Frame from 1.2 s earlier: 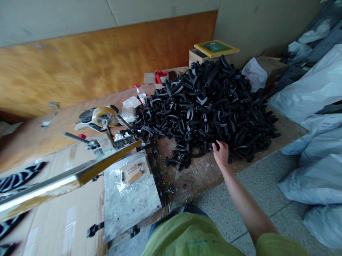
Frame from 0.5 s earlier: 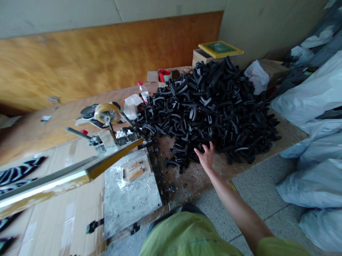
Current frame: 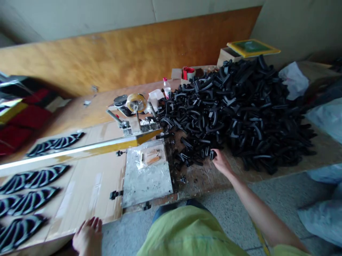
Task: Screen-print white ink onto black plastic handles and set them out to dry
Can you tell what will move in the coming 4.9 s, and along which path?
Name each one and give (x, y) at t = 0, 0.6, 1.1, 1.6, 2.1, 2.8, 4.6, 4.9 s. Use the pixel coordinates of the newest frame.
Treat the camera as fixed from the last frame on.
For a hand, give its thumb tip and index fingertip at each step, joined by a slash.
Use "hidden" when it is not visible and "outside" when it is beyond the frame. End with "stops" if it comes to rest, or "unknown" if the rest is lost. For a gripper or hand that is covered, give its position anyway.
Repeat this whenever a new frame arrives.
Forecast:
yellow-edged screen printing frame: (96, 148) (96, 148) (96, 148) (96, 148) (120, 175) (142, 173) (107, 145) (107, 145)
small wooden squeegee: (135, 127) (135, 127) (135, 127) (135, 127) (135, 127) (143, 149) (138, 124) (138, 124)
black plastic handle: (213, 154) (156, 152) (145, 158) (144, 158) hidden hidden (102, 183) (101, 188)
left hand: (88, 224)/(85, 220) (96, 194)/(94, 193) (99, 189)/(97, 187) (80, 162)/(83, 159) (83, 172)/(101, 169) (119, 177)/(124, 171) (110, 183)/(109, 193) (104, 185)/(106, 189)
right hand: (214, 159)/(211, 151) (155, 155)/(154, 149) (146, 161)/(142, 159) (150, 159)/(145, 154) (169, 139)/(168, 138) (147, 149)/(146, 149) (178, 144)/(177, 140) (174, 145)/(172, 138)

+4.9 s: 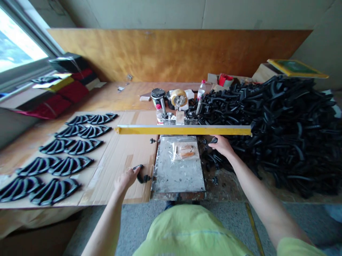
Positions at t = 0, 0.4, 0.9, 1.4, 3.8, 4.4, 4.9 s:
yellow-edged screen printing frame: (183, 130) (186, 130) (181, 165) (180, 165) (181, 160) (180, 165) (181, 165)
small wooden squeegee: (180, 118) (180, 118) (180, 130) (183, 146) (180, 124) (181, 150) (176, 142)
black plastic handle: (214, 142) (181, 151) hidden hidden (128, 175) stops
left hand: (140, 167)/(140, 171) (142, 127)/(153, 127) (159, 162)/(157, 156) (159, 163)/(158, 158) (145, 149)/(154, 149) (160, 162)/(158, 158) (159, 162)/(157, 156)
right hand: (209, 145)/(208, 137) (186, 152)/(182, 151) (184, 133)/(182, 125) (185, 150)/(182, 152) (203, 136)/(202, 132) (186, 150)/(183, 152) (179, 146)/(175, 143)

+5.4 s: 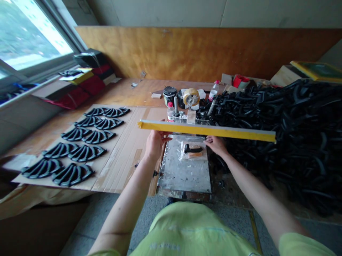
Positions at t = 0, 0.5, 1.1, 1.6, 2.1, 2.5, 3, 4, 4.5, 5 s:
yellow-edged screen printing frame: (202, 131) (200, 130) (200, 130) (191, 163) (188, 163) (189, 164) (197, 140) (200, 128) (200, 128) (192, 161)
small wooden squeegee: (191, 117) (191, 117) (191, 117) (191, 117) (190, 149) (191, 152) (192, 117) stops
black plastic handle: (193, 149) (144, 161) (139, 172) stops
black plastic handle: hidden (213, 143) (191, 149) hidden hidden hidden hidden (131, 174) stops
black plastic handle: hidden hidden hidden hidden hidden hidden hidden (215, 156) (191, 149) hidden
left hand: (156, 124)/(165, 123) (149, 163)/(154, 170) (146, 138)/(150, 142) (165, 153)/(167, 150) (168, 159)/(166, 154) (168, 159)/(167, 154) (156, 129)/(164, 128) (135, 175)/(138, 182) (152, 130)/(156, 133) (161, 147)/(167, 148)
right hand: (206, 140)/(207, 138) (211, 145)/(208, 141) (193, 151)/(189, 150) (213, 132)/(212, 127) (194, 150)/(192, 152) (191, 153)/(188, 154) (217, 122)/(216, 119) (219, 159)/(219, 158) (195, 152)/(189, 149) (216, 137)/(213, 131)

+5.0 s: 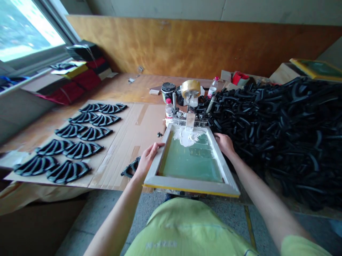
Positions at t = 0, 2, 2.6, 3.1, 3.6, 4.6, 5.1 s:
yellow-edged screen printing frame: (190, 158) (195, 122) stops
black plastic handle: hidden hidden (147, 160) (143, 154) (145, 155) (141, 143) (146, 106)
black plastic handle: (141, 165) (141, 165) (141, 165) (136, 158) (138, 159) (135, 142) (142, 105)
black plastic handle: (132, 168) (132, 168) (132, 168) (132, 168) (131, 162) (129, 142) (138, 104)
black plastic handle: (127, 172) (127, 172) (127, 172) (127, 172) (126, 167) (123, 143) (134, 103)
black plastic handle: hidden (170, 158) (121, 185) (124, 178) (122, 172) (118, 146) (130, 104)
left hand: (159, 144)/(164, 145) (175, 158)/(178, 161) (123, 183)/(131, 187) (130, 173)/(133, 186) (128, 169)/(132, 178) (140, 150)/(135, 146) (144, 110)/(141, 108)
right hand: (214, 134)/(211, 128) (178, 162)/(177, 159) (148, 166)/(147, 164) (141, 164)/(143, 160) (144, 164)/(144, 159) (150, 173)/(147, 164) unknown

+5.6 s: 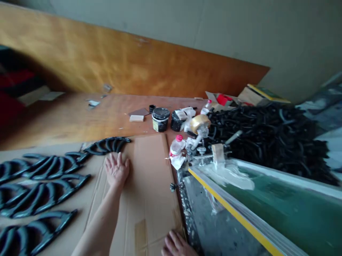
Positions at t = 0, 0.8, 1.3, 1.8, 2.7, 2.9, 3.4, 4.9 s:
yellow-edged screen printing frame: (267, 203) (267, 203) (267, 203) (267, 203) (251, 227) (226, 216) (218, 211) (208, 164)
small wooden squeegee: (218, 154) (218, 154) (218, 154) (218, 154) (218, 154) (224, 170) (257, 217) outside
left hand: (128, 160)/(120, 154) (167, 250)/(160, 232) outside outside (239, 255)/(223, 235) (220, 244)/(198, 222) (209, 236)/(194, 219) (179, 245)/outside

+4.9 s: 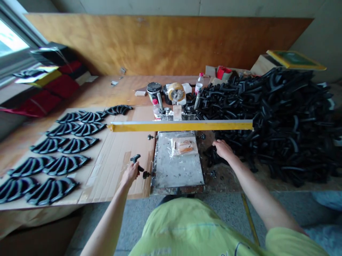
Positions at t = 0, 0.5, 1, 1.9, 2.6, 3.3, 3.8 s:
yellow-edged screen printing frame: (181, 126) (186, 122) (182, 158) (181, 158) (189, 122) (183, 124) (183, 124)
small wooden squeegee: (177, 112) (177, 112) (177, 112) (177, 146) (177, 112) stops
black plastic handle: (215, 145) (183, 140) hidden hidden (183, 145) (131, 172) (138, 173)
black plastic handle: hidden hidden hidden hidden hidden (208, 150) (185, 145)
left hand: (142, 161)/(143, 168) (140, 131)/(145, 134) (148, 152)/(154, 150) (157, 161)/(156, 156) (137, 126)/(147, 123) (134, 170)/(136, 180) (144, 142)/(145, 147)
right hand: (216, 147)/(211, 148) (186, 143)/(182, 140) (201, 131)/(199, 128) (183, 146)/(178, 147) (195, 133)/(195, 129) (210, 152)/(210, 144) (192, 145)/(186, 144)

